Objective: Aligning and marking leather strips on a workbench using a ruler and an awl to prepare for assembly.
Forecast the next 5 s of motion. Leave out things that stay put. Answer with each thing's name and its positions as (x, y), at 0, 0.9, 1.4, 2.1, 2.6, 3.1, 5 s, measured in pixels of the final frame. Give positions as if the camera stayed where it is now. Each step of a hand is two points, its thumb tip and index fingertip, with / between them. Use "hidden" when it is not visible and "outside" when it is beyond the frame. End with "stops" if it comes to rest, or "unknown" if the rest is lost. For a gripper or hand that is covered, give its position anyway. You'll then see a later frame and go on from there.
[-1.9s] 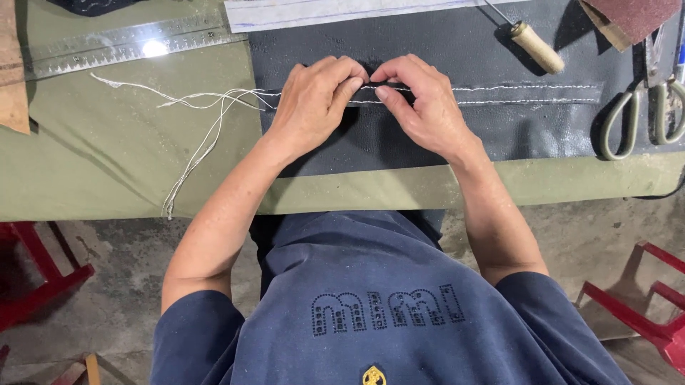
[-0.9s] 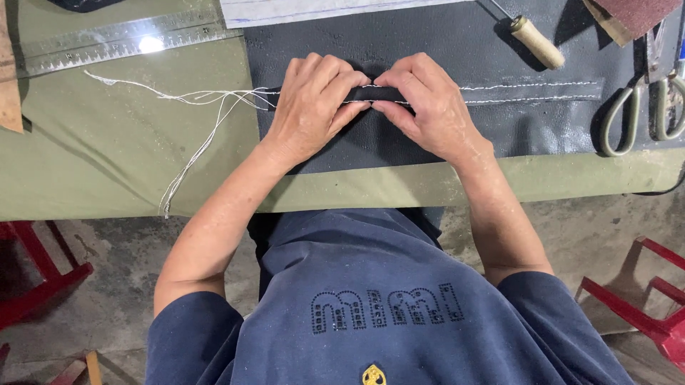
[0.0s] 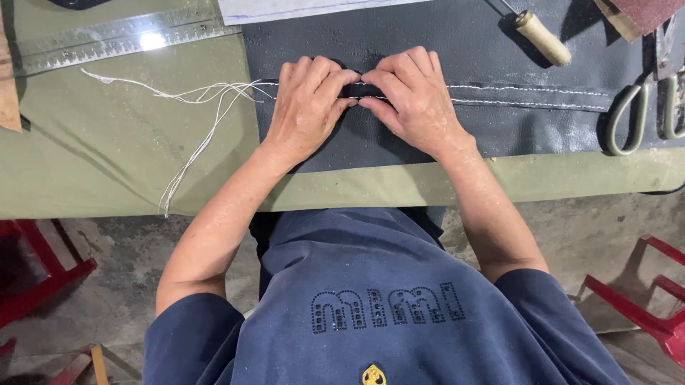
black leather strip with white stitching and trailing threads: (439, 93) (436, 92) (430, 93) stops
left hand: (356, 92)/(354, 77) (336, 100)/(333, 77) (329, 97)/(324, 78) (314, 101)/(313, 78) (301, 102)/(296, 79) (291, 107)/(285, 81) (13, 79)/outside
right hand: (358, 97)/(368, 78) (350, 95)/(361, 81) (338, 95)/(347, 81) (321, 98)/(328, 80) (309, 99)/(316, 82) (300, 101)/(304, 83) (299, 99)/(305, 82)

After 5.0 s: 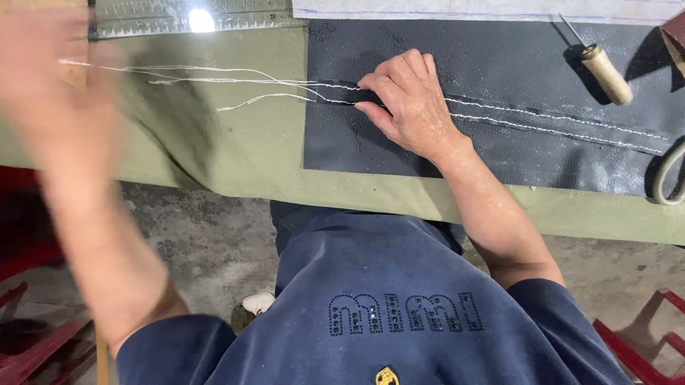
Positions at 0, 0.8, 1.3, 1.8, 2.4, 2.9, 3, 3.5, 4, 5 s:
black leather strip with white stitching and trailing threads: (487, 112) (487, 111) (467, 105) (464, 106) (459, 104) (459, 105) (458, 105) (462, 107) (464, 114) (459, 127)
left hand: (99, 42)/(82, 15) (342, 103)/(349, 78) (338, 94)/(335, 70) (354, 96)/(357, 72) (363, 96)/(367, 72) (370, 97)/(370, 71) (380, 105)/(374, 72) (385, 115)/(388, 76) (388, 93)/(394, 82) (382, 131)/(382, 101)
right hand: (356, 99)/(365, 84) (358, 97)/(366, 82) (366, 96)/(376, 77) (365, 97)/(377, 79) (375, 94)/(385, 78) (391, 94)/(393, 78) (393, 93)/(393, 78) (410, 86)/(401, 76) (418, 92)/(417, 80) (398, 129)/(404, 108)

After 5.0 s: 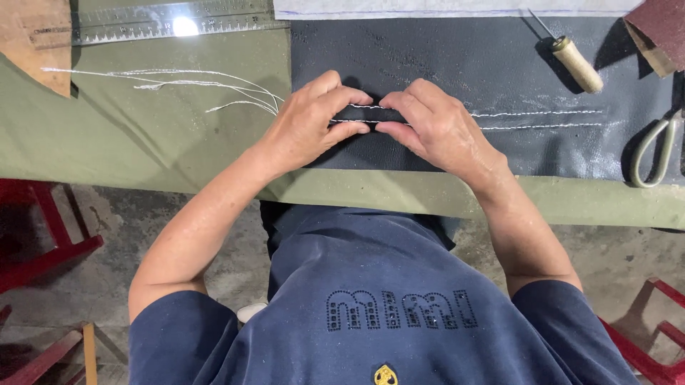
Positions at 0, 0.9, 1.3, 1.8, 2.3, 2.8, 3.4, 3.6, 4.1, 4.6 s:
black leather strip with white stitching and trailing threads: (440, 119) (456, 116) (455, 119) (448, 131) (429, 130) (436, 131) (435, 130) (433, 129) (433, 131) (429, 136)
left hand: (367, 127)/(365, 98) (362, 113)/(352, 104) (372, 119)/(363, 109) (361, 118)/(368, 106) (383, 142)/(370, 105) (391, 129)/(396, 110) (387, 120)/(383, 115) (384, 121)/(375, 120) (384, 119)/(373, 131) (378, 140)/(362, 128)
right hand: (381, 124)/(385, 103) (381, 123)/(389, 102) (385, 118)/(394, 110) (384, 133)/(390, 113) (395, 135)/(398, 107) (405, 129)/(403, 113) (407, 124)/(406, 118) (406, 120)/(406, 121) (405, 121)/(406, 123) (391, 143)/(402, 123)

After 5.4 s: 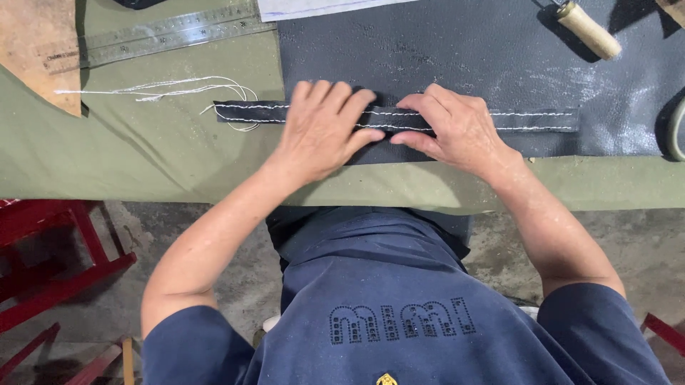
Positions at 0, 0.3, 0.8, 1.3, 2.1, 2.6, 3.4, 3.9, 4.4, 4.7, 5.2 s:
black leather strip with white stitching and trailing threads: (394, 119) (395, 116) (394, 115) (393, 119) (394, 122) (391, 122) (363, 108) (365, 111) (364, 113) (368, 116) (371, 125)
left hand: (383, 138)/(370, 98) (387, 113)/(395, 99) (384, 113)/(383, 100) (383, 116)/(381, 114) (393, 134)/(384, 104) (385, 136)/(377, 109) (404, 109)/(413, 94) (407, 110)/(405, 100) (403, 106)/(397, 111) (408, 112)/(401, 113) (437, 122)/(442, 123)
right hand: (393, 137)/(402, 103) (405, 124)/(403, 108) (409, 112)/(410, 103) (407, 111)/(410, 114) (402, 121)/(405, 112) (393, 133)/(402, 112) (424, 120)/(425, 104) (432, 110)/(438, 100) (430, 109)/(435, 110) (442, 116)/(445, 106) (467, 119)/(467, 119)

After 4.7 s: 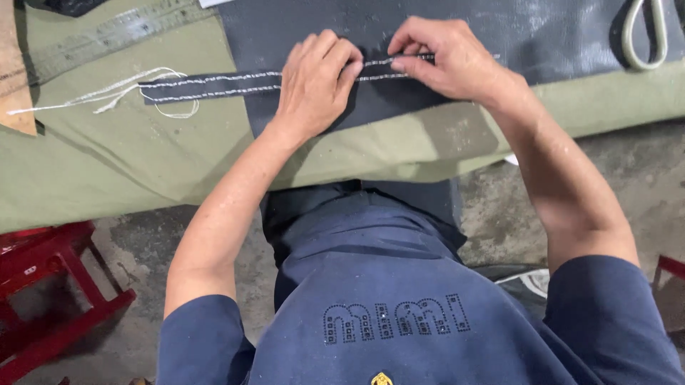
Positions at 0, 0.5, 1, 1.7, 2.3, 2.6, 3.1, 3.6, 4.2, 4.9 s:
black leather strip with white stitching and trailing threads: (320, 76) (324, 83) (318, 76) (324, 72) (321, 66) (319, 70) (289, 62) stops
left hand: (357, 61)/(351, 64) (388, 65)/(393, 64) (396, 70)/(391, 60) (404, 63)/(402, 70) (425, 62)/(425, 53) (424, 61)/(421, 57) (410, 58)/(413, 44) (424, 49)/(427, 42) (429, 56)/(427, 52) (446, 42)/(441, 44)
right hand: (395, 63)/(395, 51) (419, 60)/(419, 60) (413, 71)/(416, 55) (416, 64)/(414, 62) (438, 59)/(439, 52) (436, 57)/(441, 55) (442, 50)/(442, 43) (441, 50)/(442, 42) (443, 51)/(445, 51) (460, 51)/(465, 41)

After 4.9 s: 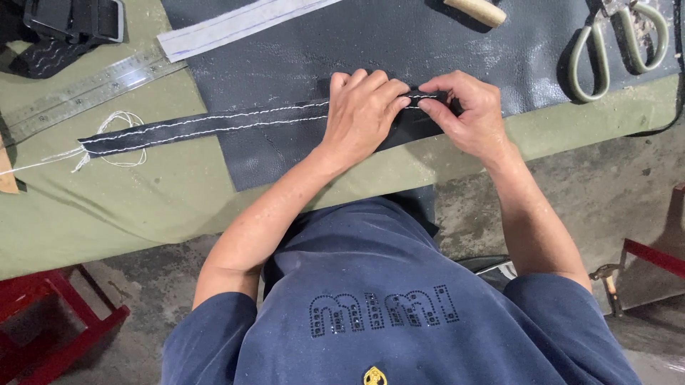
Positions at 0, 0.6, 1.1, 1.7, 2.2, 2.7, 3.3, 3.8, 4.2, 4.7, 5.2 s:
black leather strip with white stitching and trailing threads: (260, 117) (259, 117) (257, 116) (258, 115) (264, 113) (276, 106) (270, 108) (267, 106) (266, 108) stops
left hand: (407, 95)/(403, 94) (411, 94)/(409, 102) (404, 86)/(411, 79) (410, 97)/(409, 81) (419, 88)/(417, 86) (407, 96)/(406, 82) (406, 87)/(403, 81) (398, 81)/(396, 91) (389, 93)/(395, 89) (387, 90)/(384, 95) (376, 108)/(387, 97)
right hand: (421, 99)/(425, 90) (425, 96)/(426, 88) (429, 94)/(431, 84) (421, 95)/(421, 85) (432, 84)/(428, 84) (442, 80)/(440, 78) (422, 81)/(421, 74) (428, 73)/(424, 77) (430, 75)/(433, 80) (430, 78)/(434, 82) (435, 94)/(429, 86)

